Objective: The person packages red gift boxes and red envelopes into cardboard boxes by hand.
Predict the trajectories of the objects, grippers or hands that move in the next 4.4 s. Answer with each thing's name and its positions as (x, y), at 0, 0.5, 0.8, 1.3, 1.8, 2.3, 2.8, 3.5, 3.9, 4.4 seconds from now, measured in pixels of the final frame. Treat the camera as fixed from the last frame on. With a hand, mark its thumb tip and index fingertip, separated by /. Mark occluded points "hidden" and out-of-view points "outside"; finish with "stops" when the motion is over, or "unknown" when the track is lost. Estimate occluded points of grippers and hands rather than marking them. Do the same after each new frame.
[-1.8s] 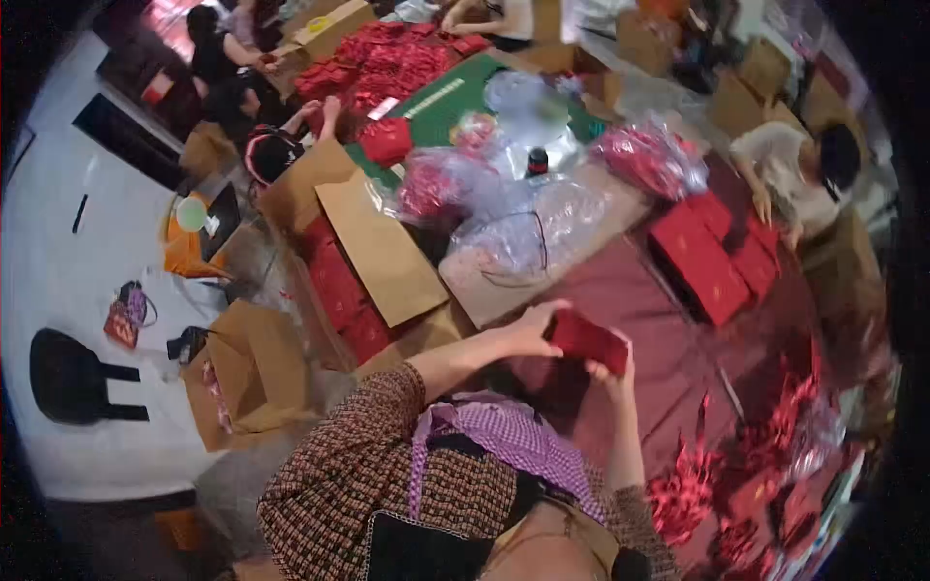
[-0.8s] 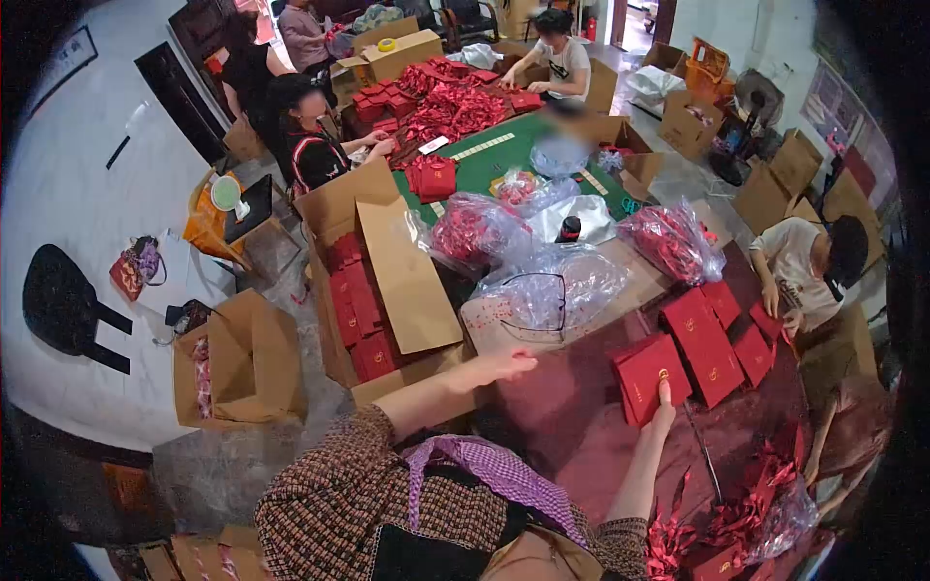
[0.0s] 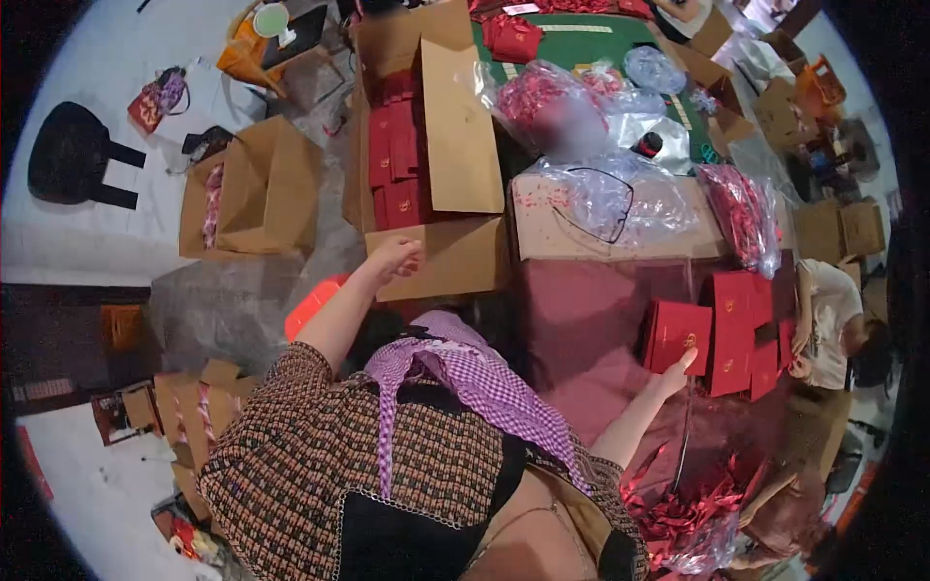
stack of red envelopes: hidden hidden hidden hidden hidden hidden hidden (460, 148) (444, 151) (436, 144)
large cardboard box with long flap: (429, 153) (429, 153) (410, 122) (407, 122) (418, 126) (412, 116) (422, 122) stops
left hand: (422, 243)/(420, 252) (426, 187)/(430, 197) (450, 180)/(456, 188) (503, 159)/(510, 162) (518, 153)/(506, 166) (488, 144)/(492, 150) (434, 152)/(436, 154) (460, 146)/(460, 150) (439, 155)/(439, 157) (416, 155)/(408, 156)
right hand: (698, 346)/(687, 349) (656, 386)/(652, 382) (490, 301)/(494, 296) (468, 208)/(468, 199) (468, 146)/(470, 142) (448, 156)/(475, 132) (476, 140)/(482, 131) (455, 136)/(465, 126) (448, 152)/(442, 147) (443, 125)/(450, 127)

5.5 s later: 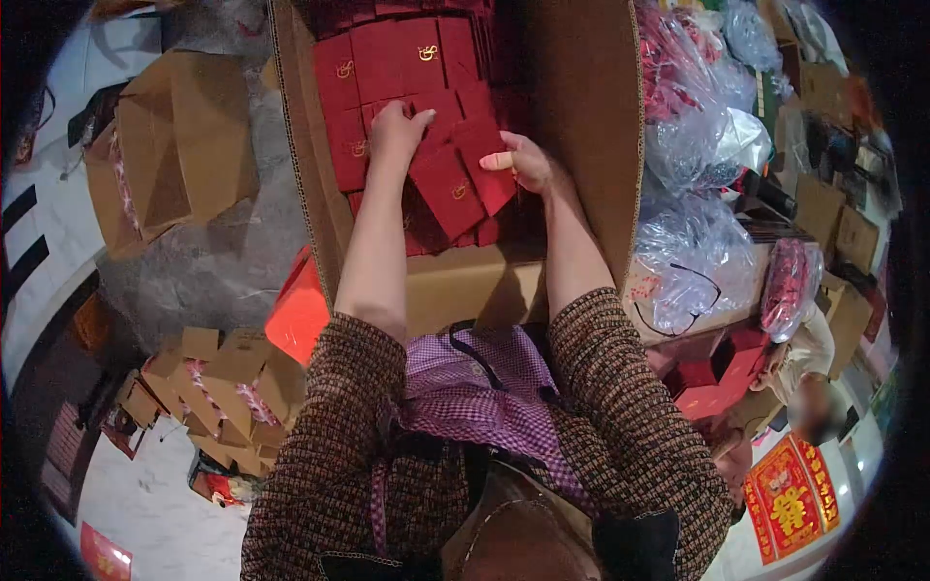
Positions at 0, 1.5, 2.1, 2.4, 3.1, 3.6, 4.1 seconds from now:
stack of red envelopes: (462, 174) (441, 170) (389, 210) (377, 229) (374, 228) (386, 218) (380, 208)
left hand: (430, 113)/(403, 110) (384, 157)/(392, 142) (366, 188)/(356, 176) (356, 216)/(345, 206) (356, 213)/(349, 202) (362, 206)/(353, 197) (362, 202)/(349, 190)
right hand: (483, 164)/(471, 138) (471, 162)/(467, 134) (496, 117)/(512, 105) (455, 136)/(514, 99) (503, 119)/(522, 88) (511, 116)/(518, 86) (424, 210)/(404, 174)

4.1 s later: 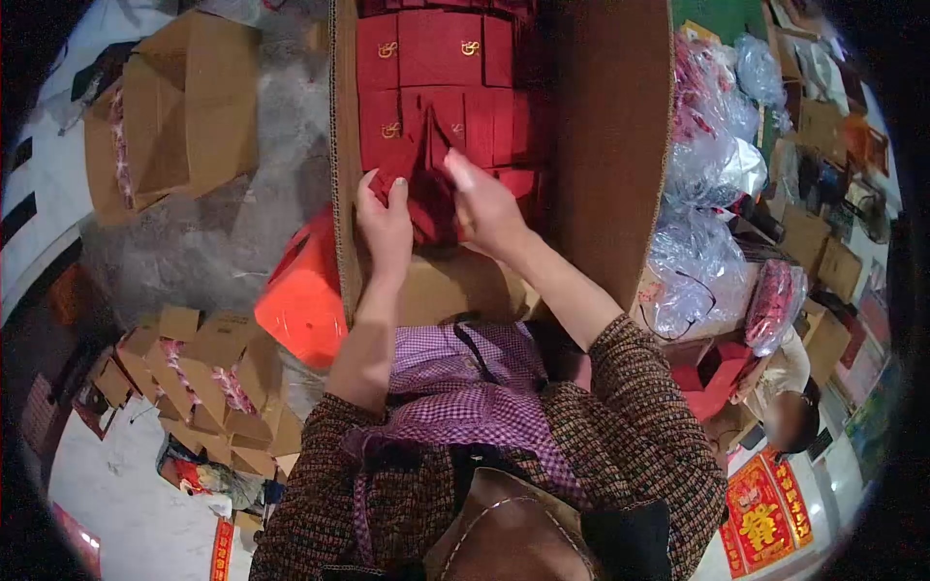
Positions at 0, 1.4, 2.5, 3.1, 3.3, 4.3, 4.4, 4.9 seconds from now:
stack of red envelopes: (418, 189) (403, 172) (424, 198) (446, 218) (458, 208) (621, 445) (653, 452) (651, 411)
left hand: (399, 181)/(385, 168) (388, 204)/(371, 187) (401, 230)/(396, 209) (417, 236)/(414, 217) (421, 236)/(418, 214) (610, 402)/(631, 369) (647, 425)/(668, 402) (633, 408)/(645, 387)
right hand: (462, 196)/(452, 157) (472, 132)/(520, 107) (461, 108)/(459, 90) (504, 49)/(515, 31) (554, 54)/(544, 42) (628, 487)/(636, 492) (633, 487)/(640, 489) (633, 436)/(637, 434)

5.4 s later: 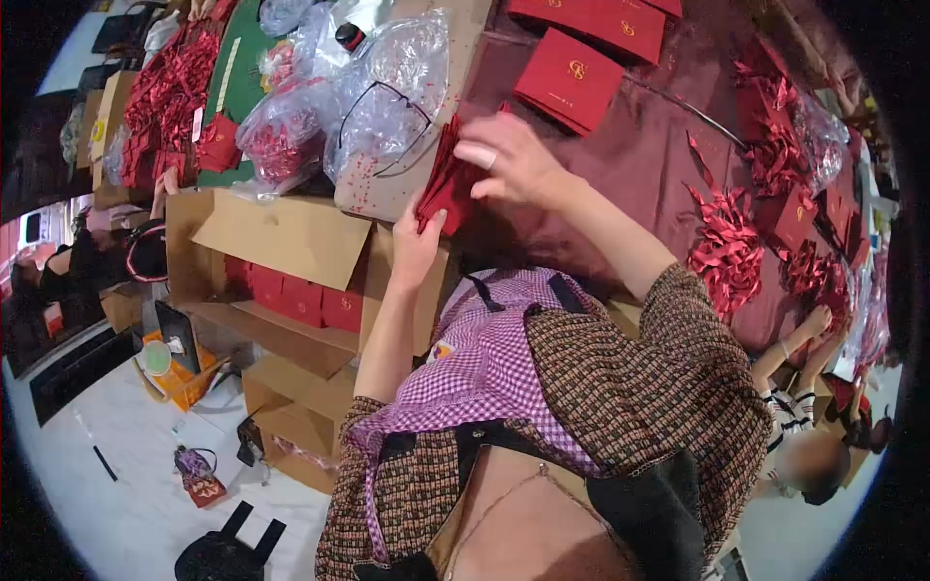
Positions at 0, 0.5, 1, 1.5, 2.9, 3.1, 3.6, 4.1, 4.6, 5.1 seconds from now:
stack of red envelopes: (452, 177) (464, 170) (455, 174) (454, 179) (462, 152) (468, 150) (471, 165) (465, 166) (451, 179) (435, 188)
left hand: (442, 212)/(429, 189) (438, 210)/(427, 189) (428, 212)/(416, 190) (427, 210)/(416, 187) (469, 198)/(441, 158) (470, 202)/(448, 161) (461, 208)/(439, 164) (453, 208)/(438, 181) (434, 195)/(420, 175) (421, 211)/(400, 195)
right hand: (478, 189)/(465, 144) (533, 126)/(531, 113) (525, 161)/(517, 140) (498, 169)/(493, 151) (487, 150)/(490, 123) (481, 157)/(493, 129) (503, 127)/(487, 105) (488, 111)/(468, 102) (496, 198)/(469, 133) (457, 198)/(450, 162)

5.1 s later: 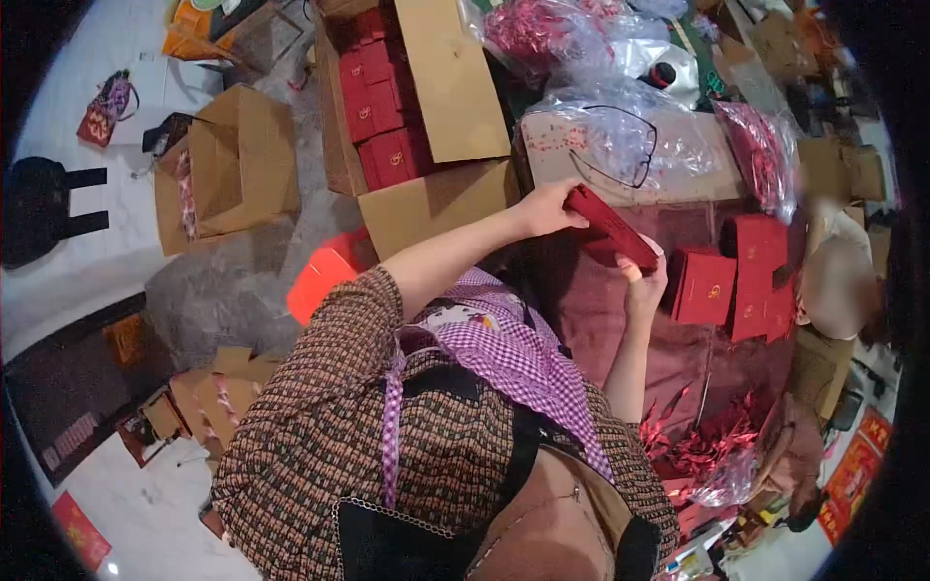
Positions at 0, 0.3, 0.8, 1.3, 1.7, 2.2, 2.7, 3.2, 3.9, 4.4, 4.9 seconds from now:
stack of red envelopes: (612, 229) (586, 191) (619, 225) (628, 228) (626, 228) (635, 236) (635, 238) (636, 239) (637, 232) (635, 235) (616, 230)
left hand: (583, 222)/(584, 193) (560, 186)/(545, 160) (630, 233)/(629, 199) (636, 243)/(635, 209) (633, 245)/(631, 208) (634, 246)/(634, 211) (635, 243)/(637, 214) (635, 243)/(631, 206) (635, 243)/(632, 208) (635, 225)/(632, 201) (638, 215)/(618, 194)
right hand: (619, 257)/(639, 236) (596, 222)/(621, 208) (602, 276)/(629, 247) (636, 260)/(640, 245) (630, 261)/(640, 242) (648, 267)/(666, 247) (607, 285)/(646, 253) (634, 286)/(661, 254) (610, 270)/(642, 249) (638, 279)/(672, 251) (606, 255)/(658, 232)

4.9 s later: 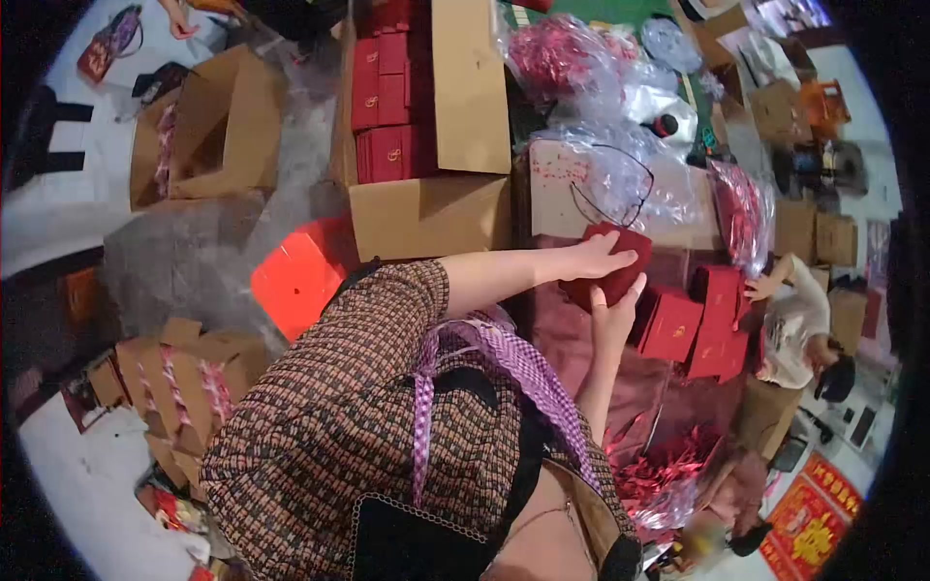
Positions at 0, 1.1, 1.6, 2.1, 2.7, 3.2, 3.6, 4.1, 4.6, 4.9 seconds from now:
single red envelope with gold logo: hidden hidden hidden (416, 118) (519, 155) (597, 254) (599, 265) (610, 267) hidden hidden
left hand: (632, 256)/(612, 232) (491, 128)/(493, 133) (467, 139)/(454, 138) (419, 124)/(421, 127) (488, 126)/(494, 127) (601, 223)/(604, 221) (594, 234)/(598, 228) (605, 244)/(610, 237) (601, 240)/(608, 230) (457, 128)/(456, 129)
right hand: (595, 288)/(645, 273) (608, 289)/(641, 277) (609, 291)/(644, 280) (610, 290)/(645, 279) (615, 287)/(646, 277) (616, 302)/(650, 282) (623, 308)/(652, 282) (628, 303)/(653, 285) (601, 288)/(634, 278) (601, 288)/(635, 281)

